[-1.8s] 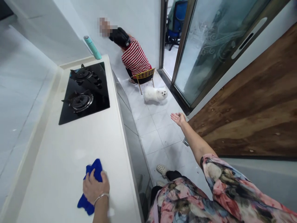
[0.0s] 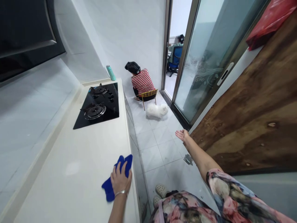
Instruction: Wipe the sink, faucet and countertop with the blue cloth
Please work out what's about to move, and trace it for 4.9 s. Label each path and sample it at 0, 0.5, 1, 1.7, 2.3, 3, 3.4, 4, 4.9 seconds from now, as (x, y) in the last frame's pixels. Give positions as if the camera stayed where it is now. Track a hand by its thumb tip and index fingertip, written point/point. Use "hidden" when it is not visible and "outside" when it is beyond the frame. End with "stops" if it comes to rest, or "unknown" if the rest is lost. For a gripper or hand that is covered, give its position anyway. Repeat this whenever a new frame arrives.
blue cloth: (117, 176) (124, 193) (121, 209) (114, 147) (82, 216) (114, 199) (122, 145) (90, 139) outside
left hand: (128, 170)/(125, 162) (132, 194)/(131, 183) (128, 202)/(129, 191) (121, 144)/(120, 139) (94, 197)/(86, 194) unknown
right hand: (182, 128)/(179, 130) (177, 133)/(175, 135) (172, 141)/(170, 143) (200, 167)/(200, 165) (165, 154)/(167, 155) (113, 218)/(105, 204) (116, 150)/(116, 144) (79, 145)/(84, 141) outside

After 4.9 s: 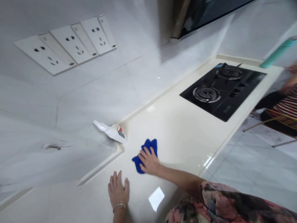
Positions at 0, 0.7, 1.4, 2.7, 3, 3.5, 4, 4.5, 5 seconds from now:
blue cloth: (146, 155) (202, 138) (131, 131) (146, 208) (116, 200) outside (179, 198) outside outside
left hand: (124, 178)/(120, 172) (126, 177)/(120, 170) (126, 184)/(123, 176) outside outside outside outside outside outside
right hand: (139, 166)/(138, 156) (201, 143)/(202, 135) (131, 135)/(129, 128) (146, 218)/(141, 201) (115, 211)/(112, 194) outside (186, 213)/(178, 202) outside outside

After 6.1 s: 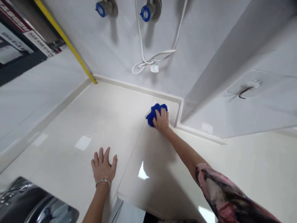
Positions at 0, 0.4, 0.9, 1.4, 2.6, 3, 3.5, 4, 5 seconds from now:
blue cloth: (157, 115) (167, 107) (158, 136) (156, 157) (152, 160) (157, 149) (157, 156) (158, 160) (146, 145)
left hand: (113, 156)/(107, 149) (114, 156)/(108, 149) (115, 155)/(109, 147) (148, 155)/(149, 146) (143, 154)/(142, 152) (142, 134)/(139, 131) (154, 163)/(162, 156) (147, 144)/(151, 145) (161, 154)/(161, 142)
right hand: (153, 118)/(156, 110) (163, 109)/(169, 102) (155, 142)/(160, 131) (160, 167)/(159, 153) (171, 156)/(171, 157) (189, 169)/(186, 163) (175, 170)/(177, 172) (179, 176)/(179, 171) (195, 193)/(194, 189)

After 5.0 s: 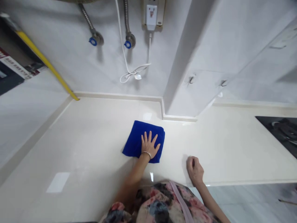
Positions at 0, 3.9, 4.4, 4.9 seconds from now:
right hand: (190, 159)/(190, 160) (185, 153)/(185, 152) (186, 153)/(187, 152) (188, 158)/(188, 159)

